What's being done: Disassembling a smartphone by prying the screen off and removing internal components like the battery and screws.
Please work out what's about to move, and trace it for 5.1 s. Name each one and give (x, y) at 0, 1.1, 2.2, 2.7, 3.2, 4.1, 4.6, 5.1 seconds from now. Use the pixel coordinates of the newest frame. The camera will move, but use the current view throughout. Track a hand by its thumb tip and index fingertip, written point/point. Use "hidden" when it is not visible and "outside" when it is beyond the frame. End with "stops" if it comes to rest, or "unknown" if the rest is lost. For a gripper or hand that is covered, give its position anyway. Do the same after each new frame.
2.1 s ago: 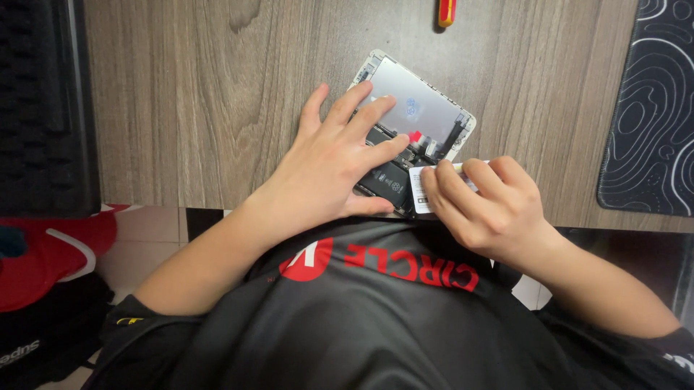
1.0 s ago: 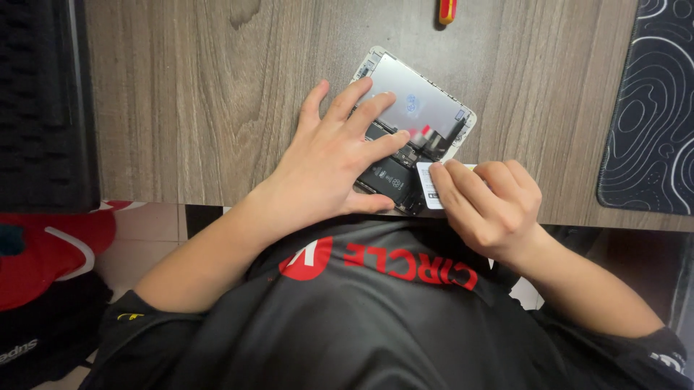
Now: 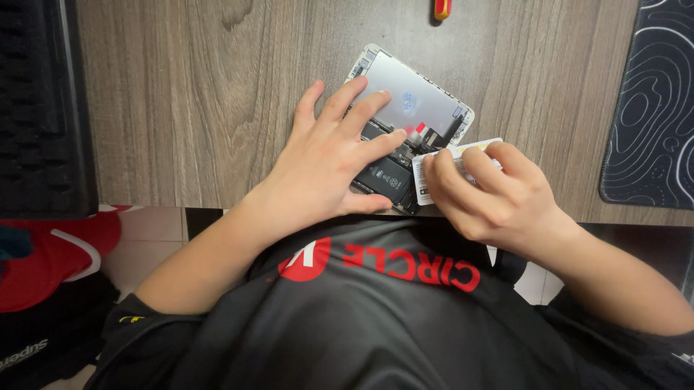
red and white plastic card: (452, 169) (463, 174) (442, 160) (438, 161) (441, 156) (451, 149) (443, 147) (427, 152)
right hand: (432, 161)/(435, 163) (464, 172)/(462, 159) (443, 162)/(427, 130) (449, 158)/(424, 131) (432, 161)/(422, 129) (449, 140)/(432, 114) (436, 150)/(416, 121) (433, 149)/(408, 123)

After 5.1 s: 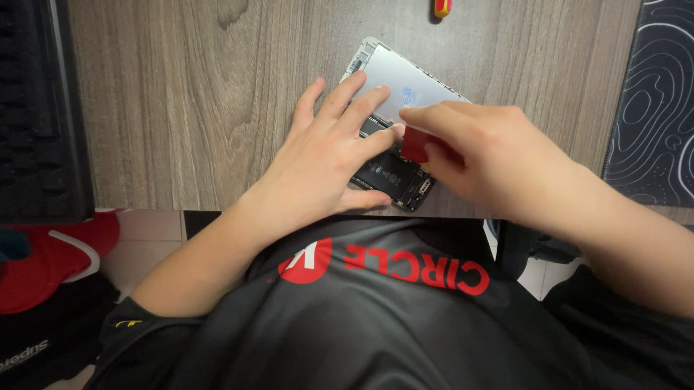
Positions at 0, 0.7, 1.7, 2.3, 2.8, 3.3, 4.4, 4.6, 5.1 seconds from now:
red and white plastic card: (427, 147) (428, 140) (490, 79) (491, 86) (453, 90) (496, 52) (423, 168) (419, 169) (391, 188)
opened black smartphone body: (387, 166) (389, 167) (379, 162) (359, 133) stops
white phone screen panel: (407, 91) (407, 91) (427, 102) (404, 122) stops
left hand: (384, 204)/(396, 131) (384, 202)/(394, 135) (361, 198)/(401, 130) (344, 143)/(356, 59) (352, 159)/(328, 74) (353, 164)/(333, 76) (350, 177)/(353, 103) stops
right hand: (433, 144)/(407, 118) (428, 141)/(398, 120) (491, 60)/(480, 16) (495, 81)/(475, 30) (461, 86)/(448, 59) (489, 123)/(483, 5) (391, 194)/(411, 147) (389, 187)/(409, 149) (388, 170)/(393, 170)

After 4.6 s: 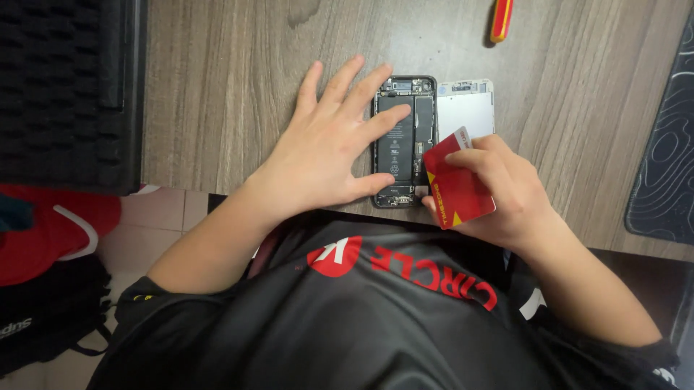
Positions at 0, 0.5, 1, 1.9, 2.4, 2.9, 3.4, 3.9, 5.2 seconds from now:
red and white plastic card: (459, 181) (432, 196) (469, 170) (471, 161) (475, 159) (477, 161) (475, 116) (455, 117) (445, 136)
left hand: (389, 181)/(404, 111) (391, 180)/(405, 111) (393, 183)/(406, 110) (390, 184)/(406, 112) (389, 185)/(405, 112) (389, 185)/(405, 112) (387, 183)/(403, 110) (388, 184)/(394, 101) (388, 212)/(391, 85)
right hand: (426, 196)/(453, 161) (430, 179)/(437, 179) (444, 197)/(448, 153) (446, 195)/(449, 145) (451, 194)/(453, 142) (455, 198)/(457, 147) (443, 154)/(454, 82) (428, 148)/(430, 100) (442, 110)/(419, 98)

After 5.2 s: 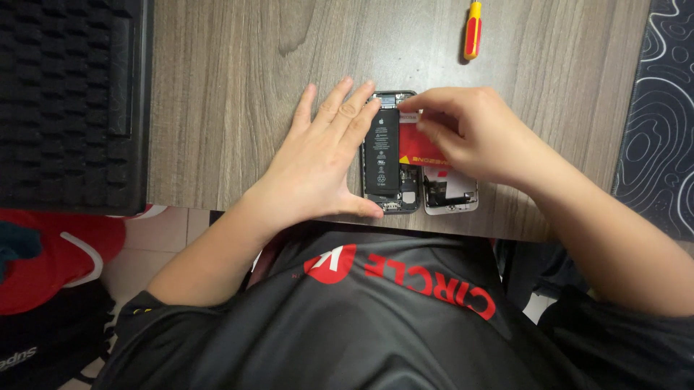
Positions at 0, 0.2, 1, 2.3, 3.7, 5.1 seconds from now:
red and white plastic card: (425, 143) (424, 162) (447, 159) (586, 120) (558, 93) (558, 93)
opened black smartphone body: (390, 153) (391, 152) (386, 150) (390, 127) stops
white phone screen panel: (450, 185) (450, 185) (450, 185) (457, 147) (447, 137) (447, 137)
black phone battery: (382, 152) (381, 151) (407, 143) (494, 129) stops
red and yellow screwdriver: (473, 30) (473, 30) (473, 30) (473, 30) outside outside
left hand: (380, 219)/(375, 100) (380, 216)/(375, 99) (383, 212)/(373, 96) (433, 211)/(442, 153) (378, 83)/(356, 45) (388, 108)/(374, 64)
right hand: (423, 121)/(401, 111) (412, 141)/(397, 112) (413, 140)/(405, 87) (546, 99)/(563, 83) outside outside

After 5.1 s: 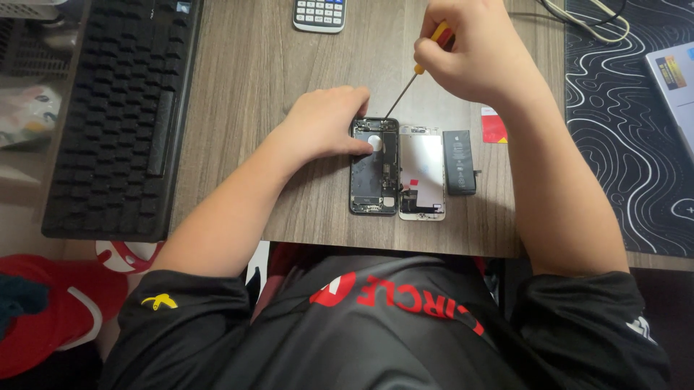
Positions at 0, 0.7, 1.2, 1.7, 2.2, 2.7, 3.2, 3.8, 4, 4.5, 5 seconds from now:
red and yellow screwdriver: (430, 52) (430, 52) (407, 78) (404, 86) (402, 82) (412, 78) (415, 91) (418, 107) (416, 102) (409, 92) (411, 85)
left hand: (371, 150)/(358, 117) (372, 149)/(358, 118) (377, 149)/(356, 119) (370, 150)/(360, 121) (371, 151)/(362, 120) (378, 140)/(375, 106) (366, 152)/(357, 114) (378, 151)/(373, 116) stops
right hand: (432, 50)/(427, 64) (432, 50)/(429, 65) (405, 38)/(431, 58) (405, 41)/(427, 59) (411, 76)/(392, 66) (421, 52)/(404, 44) (378, 52)/(387, 44) (418, 46)/(413, 46) (412, 69)/(405, 64) (420, 68)/(411, 64) (409, 58)/(421, 58)

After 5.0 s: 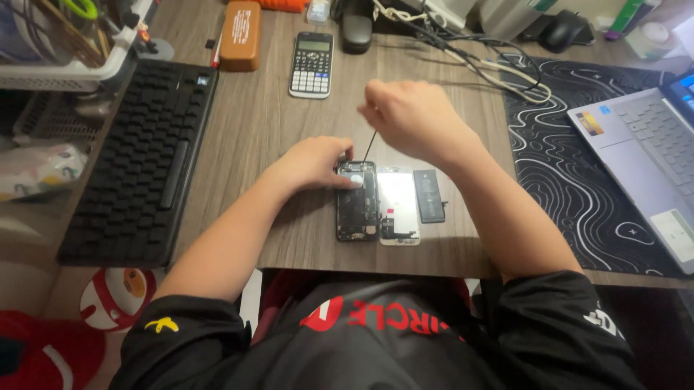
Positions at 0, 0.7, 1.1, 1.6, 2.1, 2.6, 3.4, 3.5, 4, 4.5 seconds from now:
left hand: (351, 188)/(347, 161) (354, 187)/(349, 161) (359, 186)/(348, 161) (350, 186)/(350, 160) (347, 185)/(348, 158) (338, 181)/(328, 162) stops
right hand: (370, 112)/(380, 113) (377, 114)/(376, 118) (372, 102)/(392, 114) (374, 111)/(374, 115) (382, 121)/(371, 117) (378, 106)/(374, 115) (380, 117)/(373, 116) (377, 111)/(372, 113) (372, 115)/(381, 118) (368, 118)/(378, 122)

